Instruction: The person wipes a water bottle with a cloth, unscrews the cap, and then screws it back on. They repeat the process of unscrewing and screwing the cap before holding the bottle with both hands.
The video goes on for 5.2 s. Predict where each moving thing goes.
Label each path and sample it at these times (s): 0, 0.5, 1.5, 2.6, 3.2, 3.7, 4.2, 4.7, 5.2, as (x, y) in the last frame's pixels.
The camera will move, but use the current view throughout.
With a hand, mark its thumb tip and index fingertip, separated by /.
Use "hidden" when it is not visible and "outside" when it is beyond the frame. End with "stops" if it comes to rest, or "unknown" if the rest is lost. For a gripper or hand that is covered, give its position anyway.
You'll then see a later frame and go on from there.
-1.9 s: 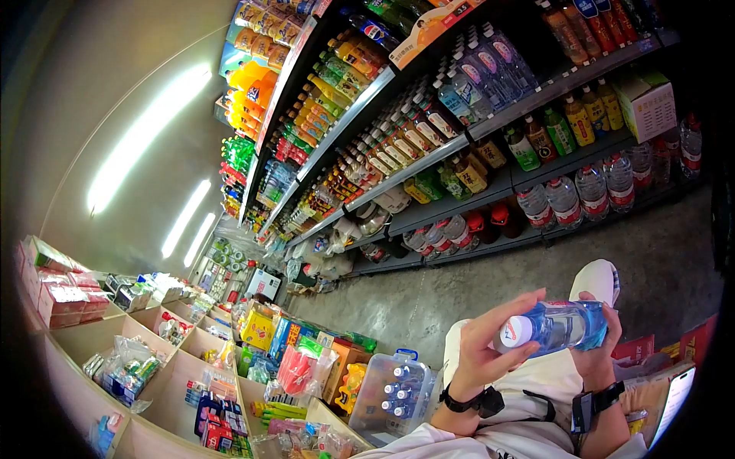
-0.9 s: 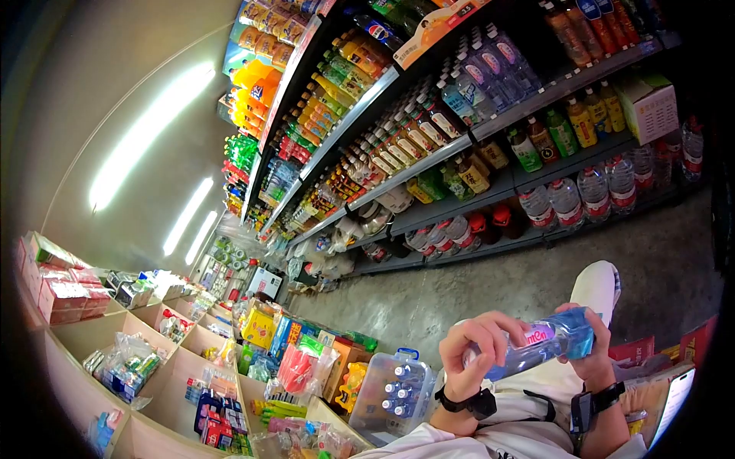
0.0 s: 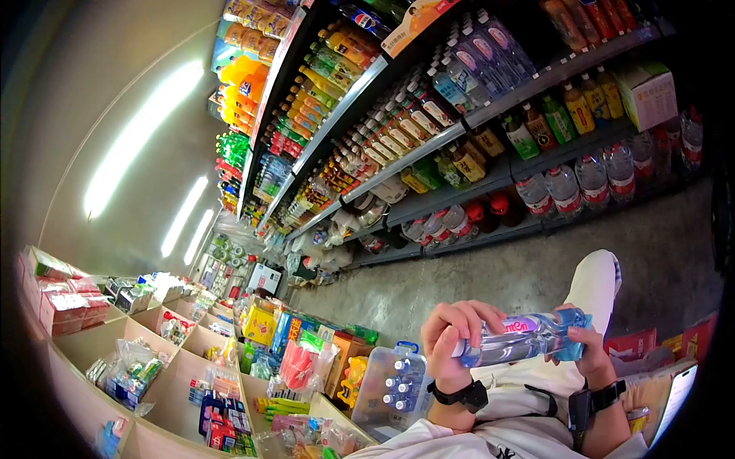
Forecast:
left hand: (449, 327)/(463, 334) (451, 332)/(465, 337) (455, 338)/(481, 344) (457, 332)/(483, 339) (457, 334)/(481, 341) (458, 332)/(483, 341) (459, 331)/(486, 341) (458, 332)/(486, 338) (459, 329)/(485, 335)

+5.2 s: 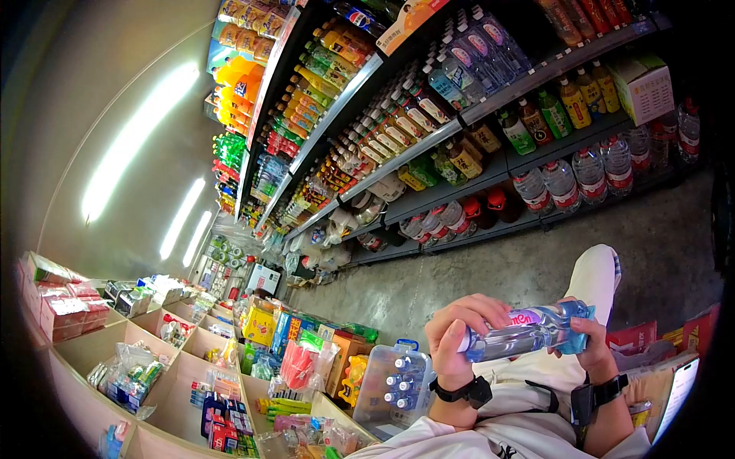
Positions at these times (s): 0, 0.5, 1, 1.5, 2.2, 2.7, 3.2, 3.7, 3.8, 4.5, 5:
left hand: (458, 325)/(484, 331) (456, 327)/(491, 322) (454, 328)/(483, 318) (457, 334)/(477, 319) (463, 332)/(475, 335) (465, 328)/(480, 325) (457, 307)/(494, 300) (458, 326)/(496, 313) (459, 327)/(496, 313) (464, 330)/(493, 317) (458, 296)/(490, 292)

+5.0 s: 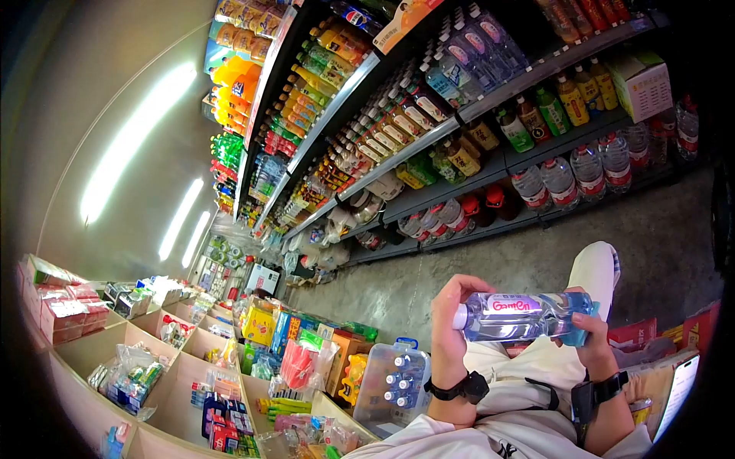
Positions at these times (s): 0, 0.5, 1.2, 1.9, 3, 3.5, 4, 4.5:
clear Ganten water bottle with white cap: (521, 317) (524, 315) (522, 320) (523, 333) (526, 329) (524, 339) (523, 334) (522, 333)
left hand: (456, 294)/(489, 290) (449, 278)/(484, 283) (456, 299)/(481, 299) (461, 343)/(492, 323) (465, 324)/(492, 312) (464, 363)/(499, 345) (458, 332)/(500, 337) (460, 330)/(493, 337)
right hand: (581, 315)/(567, 295) (575, 315)/(570, 287) (574, 325)/(569, 288) (584, 305)/(566, 299) (586, 306)/(574, 290) (587, 302)/(566, 297) stops

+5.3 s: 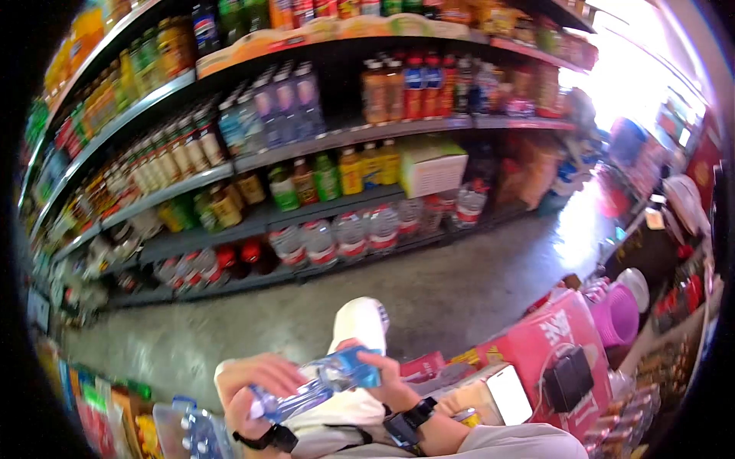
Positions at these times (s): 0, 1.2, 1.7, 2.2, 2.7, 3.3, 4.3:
clear Ganten water bottle with white cap: (310, 388) (313, 386) (312, 386) (309, 383) (308, 385) (307, 384) (352, 364)
small blue cloth: (359, 367) (355, 365) (356, 366) (358, 365) (361, 364) (362, 364) (384, 361)
left hand: (246, 392)/(290, 391) (247, 395)/(283, 392) (248, 394)/(284, 391) (246, 384)/(285, 389) (247, 386)/(284, 391) (247, 386)/(284, 391) (275, 363)/(286, 362)
right hand: (361, 349)/(339, 347) (356, 350)/(338, 347) (356, 349)/(338, 345) (361, 347)/(340, 346) (364, 345)/(341, 345) (365, 345)/(342, 345) (369, 356)/(369, 333)

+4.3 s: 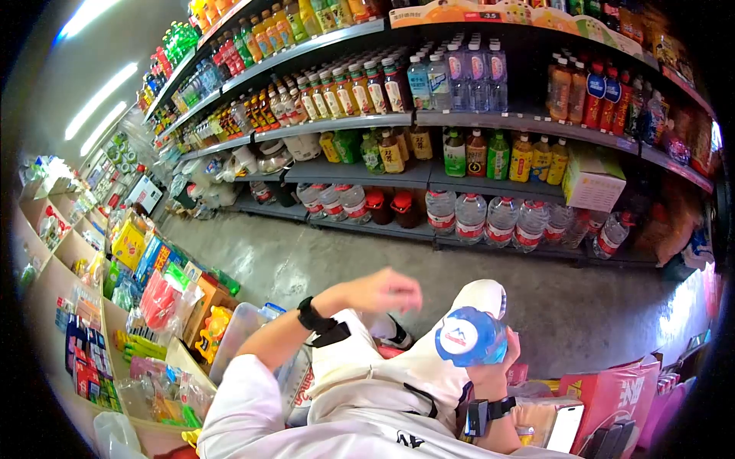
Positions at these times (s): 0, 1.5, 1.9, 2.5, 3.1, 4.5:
left hand: (409, 308)/(416, 311) (433, 305)/(453, 280) (493, 325)/(498, 326) (456, 316)/(479, 331) (447, 329)/(470, 340) unknown
right hand: (488, 336)/(498, 315) (506, 332)/(508, 314) (462, 337)/(503, 313) (517, 323)/(487, 313) stops

